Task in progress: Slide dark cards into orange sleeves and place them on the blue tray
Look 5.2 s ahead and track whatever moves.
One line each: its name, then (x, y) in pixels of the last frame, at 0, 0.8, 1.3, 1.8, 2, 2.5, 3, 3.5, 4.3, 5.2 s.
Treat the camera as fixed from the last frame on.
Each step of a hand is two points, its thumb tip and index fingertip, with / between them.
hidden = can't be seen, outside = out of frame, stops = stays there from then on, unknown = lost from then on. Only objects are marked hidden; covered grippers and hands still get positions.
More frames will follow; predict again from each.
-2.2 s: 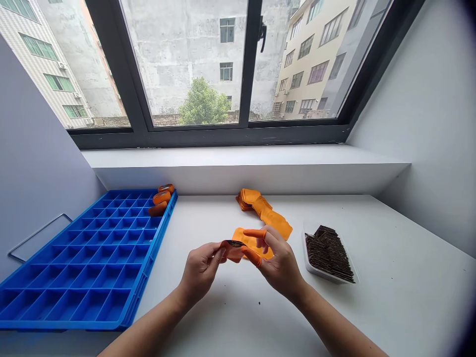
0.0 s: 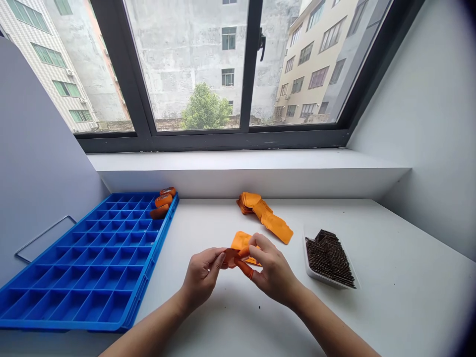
orange sleeve: (231, 258) (230, 262) (236, 263) (230, 271) (209, 253) (150, 214) (151, 212) (153, 212) (157, 213) (158, 213)
left hand: (225, 255)/(236, 254) (235, 263)/(237, 264) (229, 266)/(235, 257) (230, 269)/(234, 268) (204, 250)/(206, 249) (155, 211)/(155, 210) (155, 213)/(156, 210) (155, 214)/(156, 207) (154, 213)/(156, 212) (173, 209)/(181, 202)
right hand: (240, 259)/(240, 259) (238, 258)/(243, 252) (237, 259)/(244, 264) (234, 267)/(240, 264) (235, 262)/(238, 256) (241, 257)/(240, 254) (242, 259)/(237, 259) (240, 262)/(237, 262) (241, 259)/(244, 266) (295, 232)/(274, 233)

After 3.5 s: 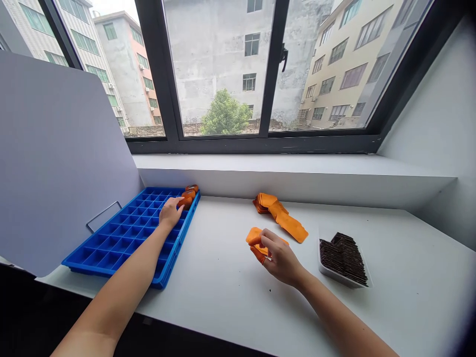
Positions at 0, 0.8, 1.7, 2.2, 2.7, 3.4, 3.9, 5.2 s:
orange sleeve: hidden hidden (283, 245) (283, 245) (277, 241) (268, 234) (268, 237) (265, 230)
left hand: (182, 205)/(183, 199) (182, 204)/(183, 204) (199, 200)/(206, 195) (274, 247)/(282, 240) unknown
right hand: (255, 248)/(253, 249) (256, 245)/(258, 252) (306, 224)/(287, 225) (308, 224)/(292, 230) (303, 227)/(288, 233) (268, 232)/(265, 235) (265, 235)/(272, 244) (336, 238)/(341, 241)

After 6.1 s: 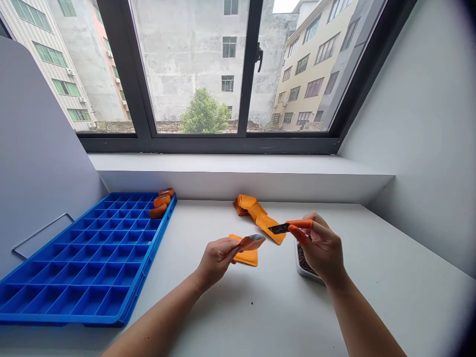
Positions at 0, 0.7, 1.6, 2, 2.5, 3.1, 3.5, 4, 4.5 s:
orange sleeve: (251, 243) (254, 247) (250, 246) (248, 244) (247, 245) (244, 250) (245, 248) (189, 225) (156, 207)
dark card: (279, 228) (268, 237) (253, 237) hidden hidden hidden hidden hidden hidden
left hand: (240, 247)/(247, 251) (245, 251)/(253, 255) (243, 249)/(252, 249) (240, 247)/(249, 245) (242, 249)/(249, 249) (247, 256)/(248, 252) (242, 255)/(244, 253) (188, 225)/(189, 224) (161, 206)/(159, 208)
right hand: (291, 226)/(288, 225) (280, 232)/(275, 231) (261, 243)/(258, 236) (259, 243)/(258, 242) (257, 245)/(252, 244) (250, 250)/(250, 246) (248, 250)/(250, 255) (242, 263)/(244, 244) (244, 262)/(243, 243)

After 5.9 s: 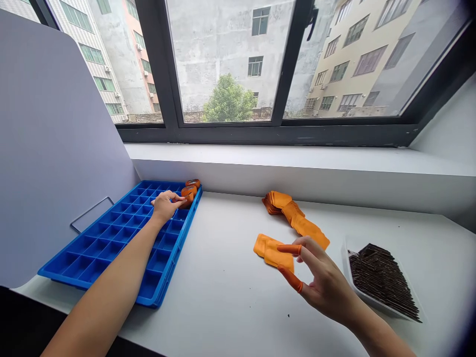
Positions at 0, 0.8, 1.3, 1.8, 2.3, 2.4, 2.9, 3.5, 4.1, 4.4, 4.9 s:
orange sleeve: (279, 256) (279, 256) (279, 256) (276, 257) (280, 251) (280, 252) (285, 261) (277, 262) (281, 269) (281, 283) (276, 275)
left hand: (185, 200)/(182, 202) (185, 203)/(182, 198) (186, 203)/(182, 200) (185, 204)/(182, 199) (183, 192)/(165, 173) (184, 188)/(164, 165) (271, 276)/(297, 266) (267, 256)/(273, 254) (272, 275)/(279, 263) (286, 299)/(281, 286) (285, 284)/(278, 287)
right hand: (283, 265)/(278, 251) (282, 264)/(276, 253) (283, 267)/(285, 258) (284, 262)/(289, 264) (289, 254)/(291, 258) (288, 253)/(292, 258) (281, 262)/(293, 266) (279, 270)/(281, 271) (277, 269)/(282, 275) (274, 284)/(288, 283) (326, 251)/(310, 243)

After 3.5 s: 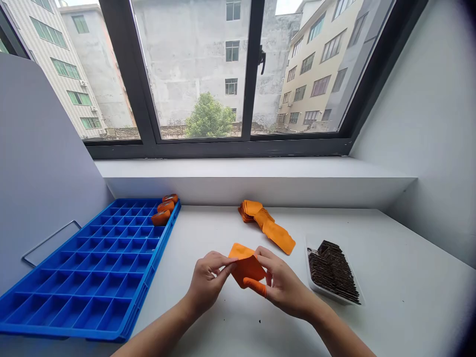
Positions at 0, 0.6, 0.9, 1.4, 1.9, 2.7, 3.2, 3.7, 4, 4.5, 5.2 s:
orange sleeve: (248, 270) (248, 275) (249, 289) (244, 282) (238, 267) (237, 269) (240, 276) (245, 284) (246, 287) (243, 287) (244, 281)
dark card: hidden hidden hidden hidden hidden (313, 246) (267, 263) (255, 276) (250, 279) (250, 283) (249, 270)
left hand: (236, 265)/(242, 262) (239, 283)/(245, 270) (251, 305)/(248, 292) (248, 290)/(245, 294) (242, 274)/(244, 276) (243, 277)/(233, 272) (248, 284)/(234, 276) (253, 295)/(237, 283) (252, 298)/(237, 285) (253, 299)/(240, 287) (245, 292)/(236, 283)
right hand: (244, 277)/(249, 278) (241, 276)/(248, 282) (238, 291)/(253, 288) (278, 253)/(271, 248) (317, 254)/(320, 251) (321, 241)/(323, 244) (279, 256)/(276, 257) (266, 268)/(261, 267) (263, 273)/(257, 271) (258, 274)/(252, 272) (261, 267)/(250, 262)

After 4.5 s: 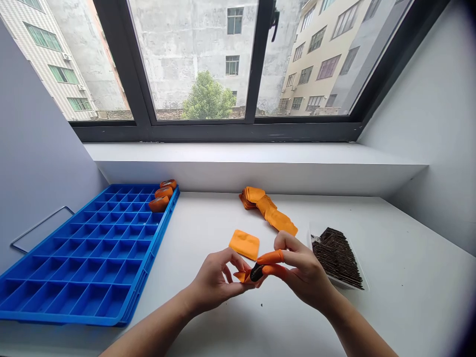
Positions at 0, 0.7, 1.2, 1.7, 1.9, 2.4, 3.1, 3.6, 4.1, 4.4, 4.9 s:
orange sleeve: (251, 277) (252, 271) (249, 259) (247, 258) (248, 257) (247, 256) (247, 260) (245, 260) (247, 258) (246, 256) (241, 251)
dark card: (256, 272) (255, 258) (249, 246) (247, 244) (248, 245) (247, 244) (245, 244) (244, 243) (246, 243) (246, 239) (245, 237)
left hand: (258, 286)/(244, 274) (250, 279)/(240, 270) (246, 270)/(236, 269) (245, 270)/(237, 268) (244, 268)/(243, 264) (243, 266)/(248, 263) (239, 265)/(246, 268) (238, 262)/(241, 269) (239, 264)/(240, 264) (237, 258)/(237, 259) (231, 246)/(231, 250)
right hand: (265, 262)/(259, 261) (267, 255)/(256, 250) (263, 254)/(261, 243) (254, 252)/(256, 257) (256, 251)/(258, 257) (256, 251)/(258, 257) (255, 252)/(258, 258) (254, 253)/(257, 259) (256, 251)/(256, 255) stops

